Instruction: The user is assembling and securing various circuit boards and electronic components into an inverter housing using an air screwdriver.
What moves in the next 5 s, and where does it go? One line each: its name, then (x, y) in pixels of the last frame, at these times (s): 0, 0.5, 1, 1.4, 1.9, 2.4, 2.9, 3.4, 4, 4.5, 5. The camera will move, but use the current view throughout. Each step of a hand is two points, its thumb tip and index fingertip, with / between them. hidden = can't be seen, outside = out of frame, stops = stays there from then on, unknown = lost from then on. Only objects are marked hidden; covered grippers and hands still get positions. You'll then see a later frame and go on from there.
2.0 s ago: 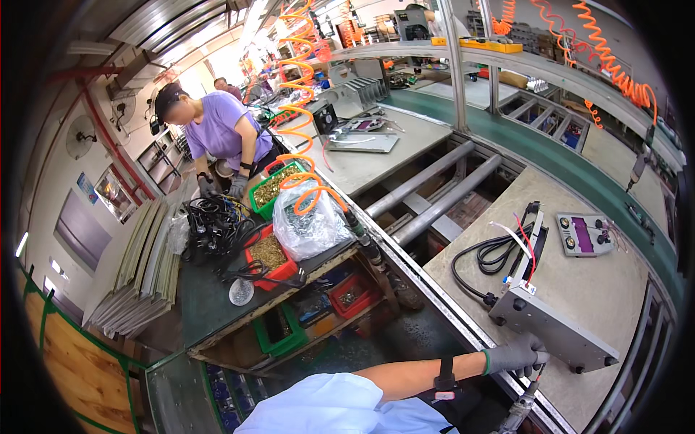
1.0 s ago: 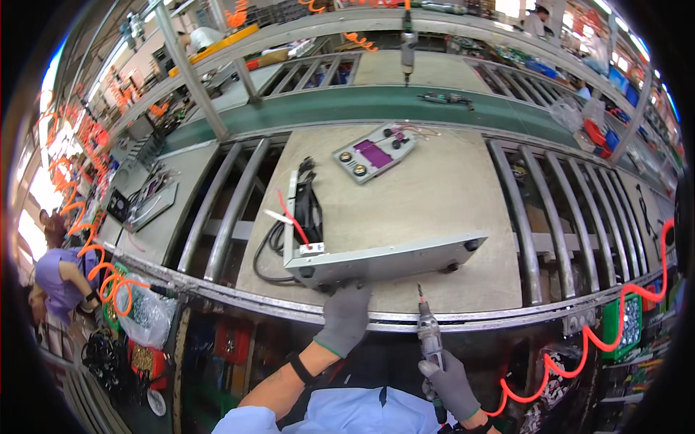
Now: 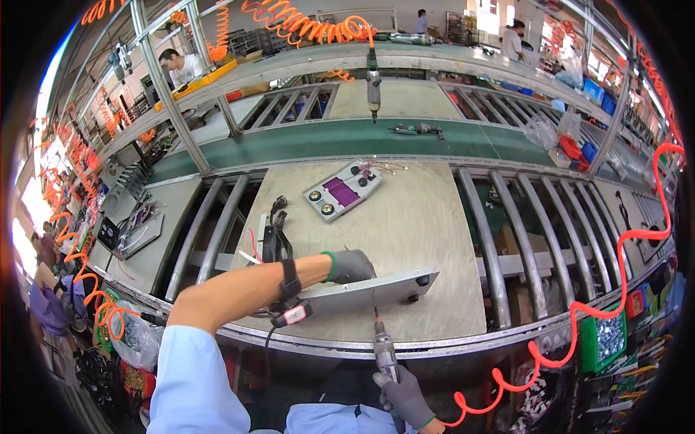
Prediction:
silver air screwdriver: (386, 356) (384, 359) (380, 363) (375, 362) (380, 364) (414, 393) (428, 383) (430, 341) (401, 342) (390, 346) (442, 374)
gray metal inverter housing with fan: (347, 293) (350, 301) (345, 303) (343, 304) (341, 301) (341, 301) (341, 301) (341, 301) (295, 310) (289, 306) (290, 303)
gray and purple control panel: (342, 191) (342, 191) (342, 191) (342, 191) (342, 191) (333, 187) (410, 225) (408, 232) (387, 249) (377, 256) (378, 258)
left hand: (373, 281)/(371, 281) (373, 295)/(372, 296) (371, 301)/(369, 303) (362, 300)/(359, 302) (366, 282)/(353, 283) (343, 217)/(335, 208) (412, 221)/(407, 226) (421, 229)/(413, 240) (381, 300)/(356, 295) (381, 302)/(351, 297) (378, 310)/(352, 301)
right hand: (376, 377)/(381, 378) (377, 380)/(379, 378) (375, 386)/(377, 386) (369, 383)/(370, 386) (373, 387)/(376, 383) (412, 429)/(419, 417) (418, 406)/(427, 397) (419, 364)/(421, 365) (391, 364)/(396, 363) (376, 366)/(385, 361) (435, 401)/(451, 386)

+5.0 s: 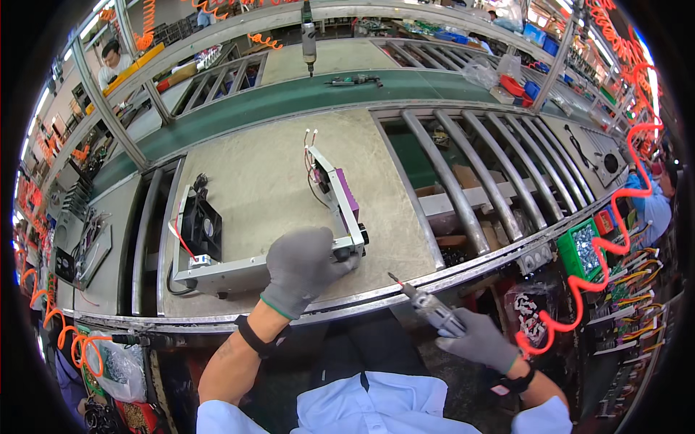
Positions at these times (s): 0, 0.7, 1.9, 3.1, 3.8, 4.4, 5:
silver air screwdriver: (437, 312) (471, 285) (472, 288) (467, 283) stops
left hand: (351, 258)/(321, 254) (349, 292)/(341, 271) (396, 285)/(395, 276) (399, 291)/(395, 284) (371, 274)/(378, 284) (400, 291)/(399, 278) (398, 294)/(397, 283)
right hand: (439, 343)/(449, 323) (496, 300)/(495, 277) (499, 303)/(499, 280) (496, 297)/(493, 276) (493, 298)/(489, 276) (497, 298)/(494, 275) (491, 300)/(488, 277)

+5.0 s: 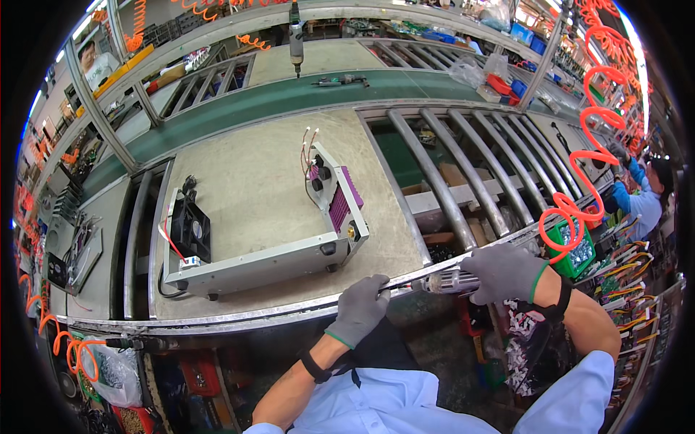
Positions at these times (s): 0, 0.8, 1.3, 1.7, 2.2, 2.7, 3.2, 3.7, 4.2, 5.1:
silver air screwdriver: (452, 282) (452, 284) (448, 280) (450, 279) (442, 282) (405, 327) (392, 336) (392, 327) (370, 319) (369, 318)
left hand: (387, 292)/(386, 280) (387, 286)/(388, 281) (385, 288)/(386, 283) (388, 288)/(388, 281) (369, 274)/(368, 278) (351, 270)/(363, 274) (361, 279)/(369, 282) (362, 217)/(330, 217) (349, 230)/(325, 243) (325, 267)/(313, 261)
right hand: (479, 295)/(476, 272) (478, 297)/(475, 276) (476, 292)/(473, 272) (480, 291)/(477, 270) (468, 307)/(470, 278) (409, 359)/(415, 338) (394, 373)/(392, 363) (389, 360)/(394, 349) (367, 350)/(372, 342) (365, 349)/(371, 342)

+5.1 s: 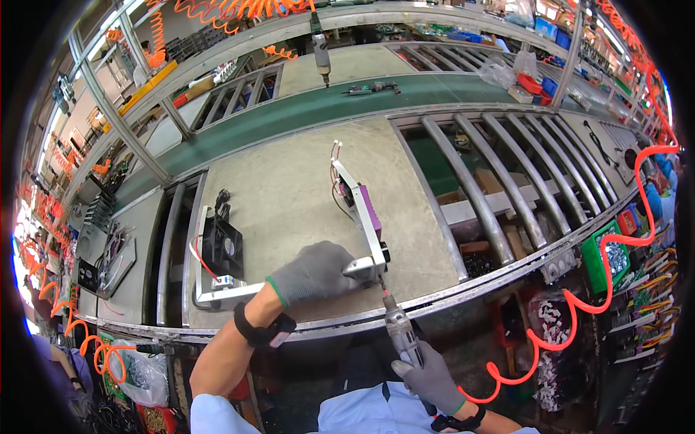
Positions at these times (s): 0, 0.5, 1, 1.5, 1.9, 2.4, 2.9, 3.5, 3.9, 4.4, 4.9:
silver air screwdriver: (402, 334) (409, 332) (408, 329) (413, 339) (417, 345) (409, 348) (412, 341) (417, 321) (421, 320) (420, 318) (415, 317)
gray metal inverter housing with fan: (271, 289) (274, 285) (274, 286) (295, 287) (295, 287) (295, 287) (295, 287) (277, 288) (275, 289) (273, 290) (279, 290)
left hand: (358, 284)/(347, 277) (361, 278)/(355, 273) (357, 274)/(355, 268) (323, 236)/(331, 217) (365, 283)/(376, 283) (374, 276)/(387, 271) (383, 275)/(390, 273) (366, 240)/(350, 251) (372, 243)/(355, 255) (374, 243)/(355, 256) (370, 240)/(357, 249)
right hand: (395, 365)/(402, 357) (401, 362)/(410, 355) (402, 356)/(411, 347) (407, 367)/(416, 358) (413, 376)/(422, 361) (407, 382)/(417, 363) (406, 376)/(413, 367) (412, 355)/(418, 345) (416, 354)/(424, 350) (414, 353)/(424, 348) (408, 349)/(416, 344)

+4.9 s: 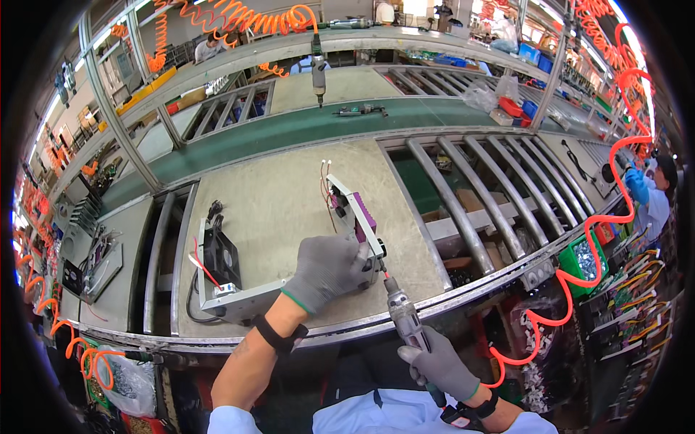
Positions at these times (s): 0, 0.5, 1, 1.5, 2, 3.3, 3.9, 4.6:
silver air screwdriver: (406, 321) (415, 346) (403, 354) (403, 356) (400, 331) (402, 332) (405, 341) (507, 329)
gray metal inverter housing with fan: (277, 296) (286, 290) (286, 290) (286, 290) (275, 295) (278, 297) (302, 282) (285, 279)
gray and purple control panel: (358, 219) (358, 217) (358, 217) (358, 217) (358, 219) (365, 220) (369, 210) (353, 226)
left hand: (364, 250)/(352, 258) (363, 311)/(371, 297) (359, 291)/(367, 302) (370, 303)/(370, 315) (351, 265)/(334, 269) (362, 267)/(343, 273) (298, 288)/(284, 276) (287, 310)/(281, 303)
right hand: (402, 351)/(408, 347) (410, 373)/(416, 364) (403, 384)/(410, 371) (407, 385)/(412, 365) (399, 355)/(402, 354) (397, 357)/(403, 351) (404, 369)/(410, 363) (517, 339)/(524, 330)

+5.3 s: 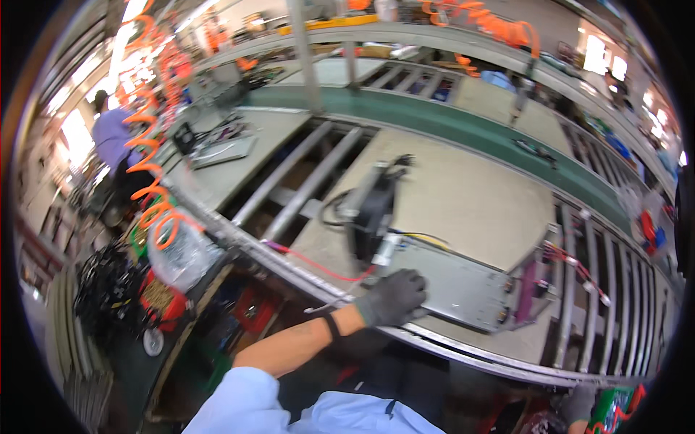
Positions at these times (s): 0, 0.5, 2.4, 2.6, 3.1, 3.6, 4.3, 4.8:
gray metal inverter housing with fan: (434, 277) (456, 285) (473, 290) stops
gray and purple control panel: (532, 284) hidden hidden hidden hidden (562, 304) stops
circuit board with blue components: hidden hidden hidden hidden outside outside (330, 310) (341, 307)
left hand: (425, 314)/(413, 303) (286, 356)/(280, 350) unknown
right hand: (566, 391)/(570, 389) (464, 321)/(476, 309) (402, 314)/(397, 297) (405, 311)/(400, 292) (423, 324)/(415, 305) (413, 344)/(412, 327) (341, 310)/(340, 269) (354, 296)/(346, 266)

